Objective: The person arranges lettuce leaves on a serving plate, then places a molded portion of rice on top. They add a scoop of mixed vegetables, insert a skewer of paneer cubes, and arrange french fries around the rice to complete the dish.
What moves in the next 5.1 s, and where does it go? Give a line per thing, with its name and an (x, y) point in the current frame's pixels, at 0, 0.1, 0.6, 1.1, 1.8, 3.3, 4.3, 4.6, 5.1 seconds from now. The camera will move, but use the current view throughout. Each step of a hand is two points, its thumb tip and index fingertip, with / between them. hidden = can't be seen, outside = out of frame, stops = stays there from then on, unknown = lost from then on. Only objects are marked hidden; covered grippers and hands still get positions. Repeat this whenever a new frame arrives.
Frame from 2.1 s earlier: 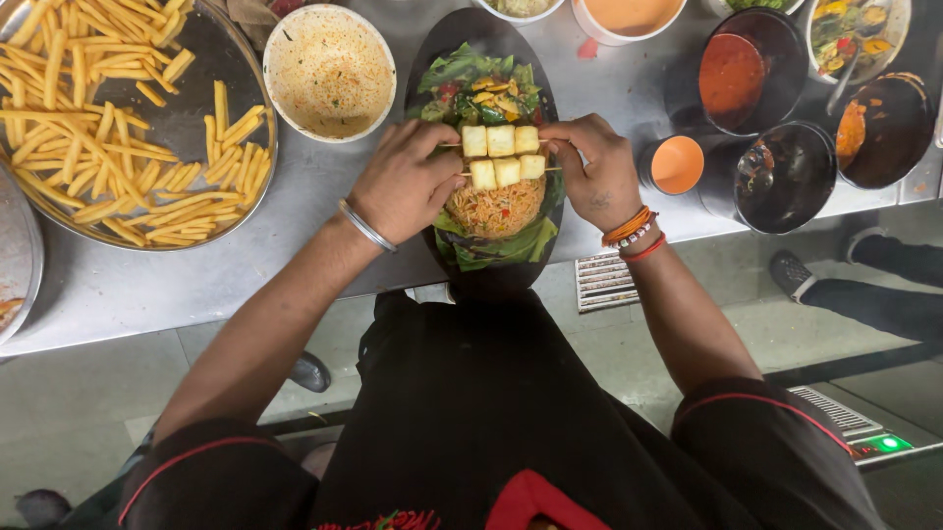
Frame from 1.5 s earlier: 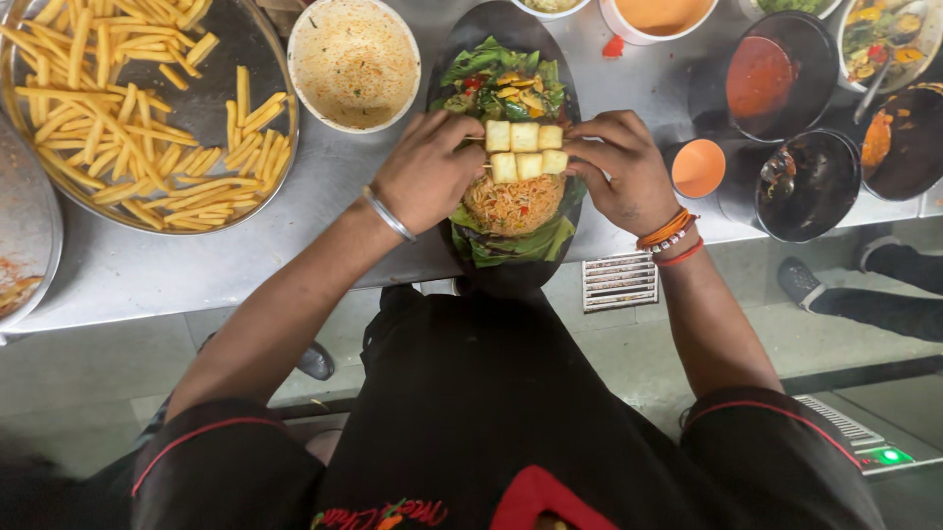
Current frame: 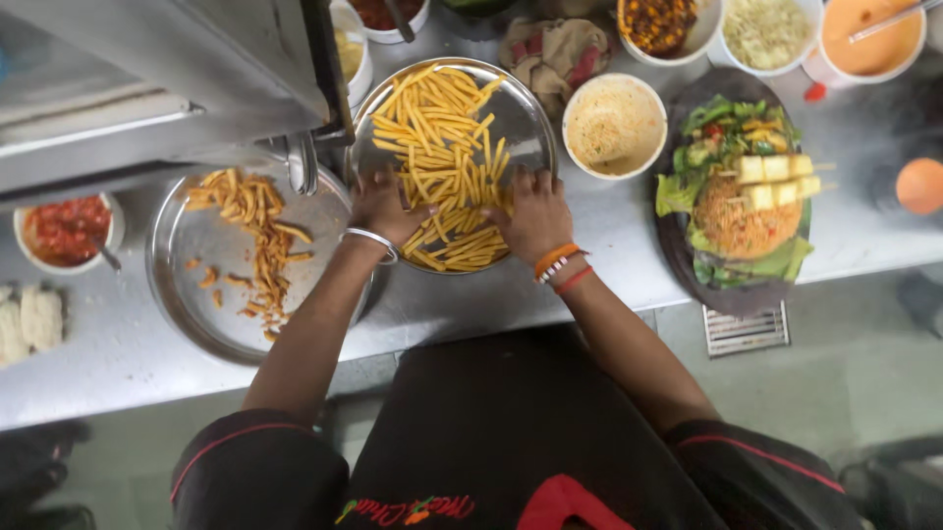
handful of french fries: hidden hidden (425, 184) (430, 156) (451, 133) (465, 145) (747, 250) (809, 278) (762, 302)
left hand: (437, 209)/(394, 161) (432, 199)/(401, 164) (407, 175)/(395, 181) (413, 157)/(411, 159) (417, 143)/(413, 131) (416, 139)/(431, 137) (507, 156)/(506, 151) (532, 188)/(534, 186) (722, 282)/(732, 298)
right hand: (478, 215)/(511, 168) (447, 218)/(496, 158) (418, 197)/(447, 133) (443, 165)/(454, 144) (463, 145)/(464, 130) (464, 129)/(468, 110) (759, 235)/(740, 228) (831, 254)/(822, 253) (782, 292)/(778, 284)

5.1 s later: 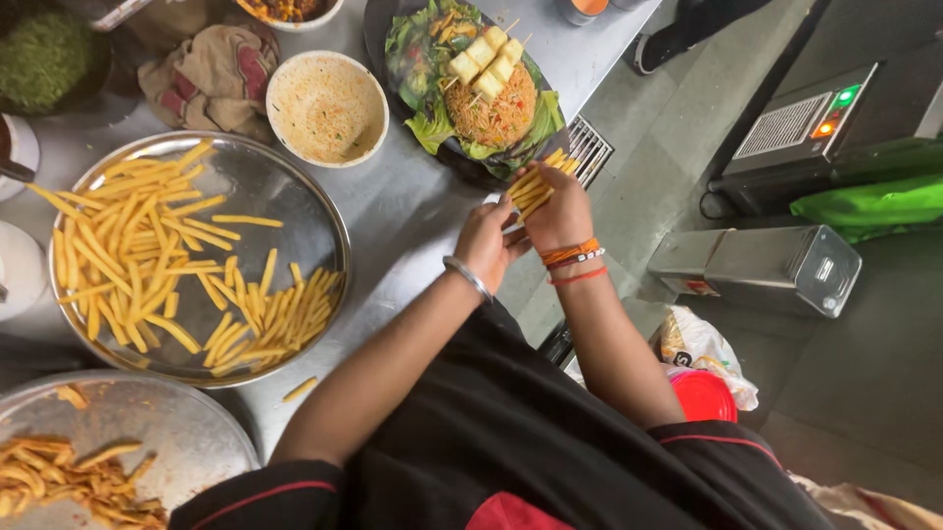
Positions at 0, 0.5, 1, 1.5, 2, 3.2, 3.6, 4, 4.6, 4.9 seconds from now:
handful of french fries: (539, 183) (552, 196) (547, 182) (543, 179) (529, 178) (526, 180) (524, 175) (518, 181) (520, 169) (532, 144)
left hand: (506, 192)/(522, 196) (537, 196)/(541, 192) (581, 189)/(544, 165) (553, 188)/(538, 169) (543, 187)/(542, 168) (551, 178)/(545, 161) (551, 179)/(546, 155) (540, 181)/(537, 166) (468, 240)/(463, 235) (343, 358)/(298, 367)
right hand: (543, 166)/(537, 162) (569, 162)/(564, 150) (577, 140)/(568, 138) (571, 154)/(557, 154) (568, 168)/(575, 136) (582, 136)/(583, 130) (575, 140)/(575, 129) (578, 158)/(570, 147) (566, 165)/(560, 147) (566, 171)/(559, 145)

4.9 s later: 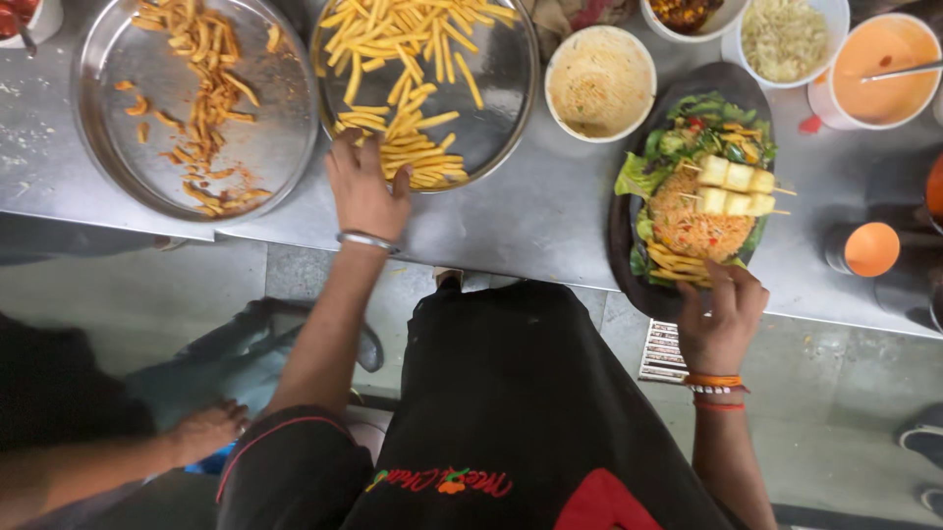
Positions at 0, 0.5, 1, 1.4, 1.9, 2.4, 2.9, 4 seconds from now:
handful of french fries: (410, 152) (408, 134) (368, 96) (430, 90) (438, 63) (415, 87) (449, 92) (642, 241)
left hand: (409, 171)/(386, 134) (391, 168)/(387, 100) (348, 133)/(332, 94) (404, 93)/(423, 102) (413, 58)/(446, 65) (392, 89)/(371, 58) (414, 82)/(413, 78) (621, 236)/(625, 224)
right hand: (683, 289)/(707, 266) (439, 185)/(441, 137) (397, 121)/(385, 88) (425, 45)/(417, 42) (433, 73)/(433, 63) (429, 97)/(427, 65) (453, 121)/(452, 87) (647, 262)/(666, 228)

